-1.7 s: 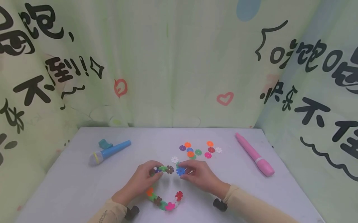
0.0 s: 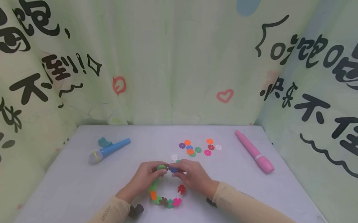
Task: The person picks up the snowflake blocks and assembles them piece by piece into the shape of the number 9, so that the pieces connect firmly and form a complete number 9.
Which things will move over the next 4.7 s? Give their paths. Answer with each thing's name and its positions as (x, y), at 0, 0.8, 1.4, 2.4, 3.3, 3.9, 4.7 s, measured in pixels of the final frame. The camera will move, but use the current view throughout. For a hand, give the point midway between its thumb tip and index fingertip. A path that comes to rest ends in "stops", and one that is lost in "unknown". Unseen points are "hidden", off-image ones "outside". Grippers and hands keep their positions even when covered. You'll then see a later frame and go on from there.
right hand: (176, 170) (199, 157) (184, 163) (188, 163) (183, 168) stops

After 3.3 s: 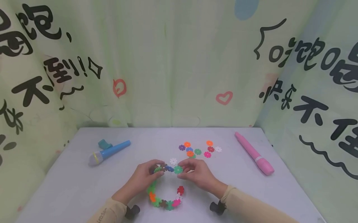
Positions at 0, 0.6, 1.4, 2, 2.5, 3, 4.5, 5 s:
green snowflake block: (178, 170) (178, 169) (179, 168) (178, 170) (176, 171) (173, 171) (171, 176) (171, 174)
white snowflake block: (173, 162) (173, 162) (173, 162) (173, 162) (173, 162) (173, 162) (183, 168) (180, 170)
right hand: (183, 169) (182, 169) (182, 168) (181, 170) (182, 171) (182, 161) (187, 168) (184, 169)

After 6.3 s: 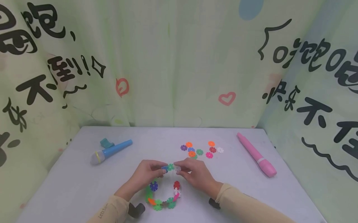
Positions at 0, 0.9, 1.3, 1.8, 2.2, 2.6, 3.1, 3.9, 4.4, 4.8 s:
left hand: (173, 167) (175, 170) (175, 170) (173, 167) (170, 166) (167, 170) (167, 170) (161, 171) (153, 183) (154, 186)
right hand: (180, 168) (180, 170) (179, 170) (176, 166) (175, 165) (176, 166) (174, 167) (165, 168) (166, 173) (163, 180)

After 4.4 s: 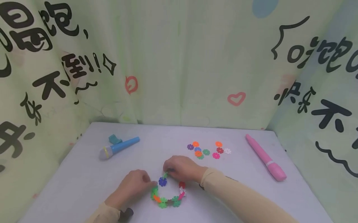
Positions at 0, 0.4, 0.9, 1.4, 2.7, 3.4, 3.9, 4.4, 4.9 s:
left hand: (159, 181) (160, 184) (161, 181) (164, 181) stops
right hand: (172, 172) (169, 178) (172, 172) (172, 176) (172, 178) (173, 173) (191, 170) (171, 178) (172, 178)

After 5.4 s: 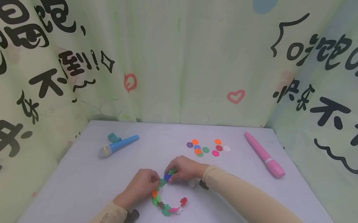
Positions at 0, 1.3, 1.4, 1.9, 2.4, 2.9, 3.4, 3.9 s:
curved chain of multicolored snowflake blocks: (167, 195) (171, 190) (171, 190) (172, 188) (173, 189) (173, 189) (170, 191) (173, 195)
left hand: (165, 182) (165, 177) (165, 177) (165, 176) (166, 178) (166, 177) (162, 183) (163, 191)
right hand: (172, 176) (171, 174) (171, 175) (171, 173) (171, 175) (170, 174) (194, 173) (202, 169)

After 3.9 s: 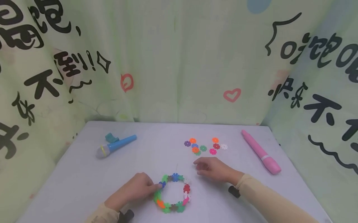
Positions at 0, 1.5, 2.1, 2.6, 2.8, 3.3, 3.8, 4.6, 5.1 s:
curved chain of multicolored snowflake blocks: (172, 193) (170, 197) (167, 194) (164, 192) (164, 192) (162, 192) stops
blue snowflake block: (176, 177) (171, 180) (166, 175) (162, 173) (162, 173) (159, 171) (157, 171) hidden hidden
green snowflake block: (181, 178) (177, 180) (171, 175) (169, 172) (168, 172) (165, 171) (163, 171) hidden hidden
white snowflake block: (186, 181) (183, 181) (177, 175) (174, 172) (174, 171) (170, 170) (167, 168) stops
orange snowflake block: (195, 150) (196, 155) (197, 157) (199, 158) (197, 159) (197, 161) (180, 170) (174, 168) (174, 168)
left hand: (162, 189) (174, 180) (173, 174) (172, 171) (172, 170) (171, 169) stops
right hand: (200, 167) (200, 155) (201, 157) (202, 157) (201, 158) (200, 160) (184, 170) (178, 167) (178, 167)

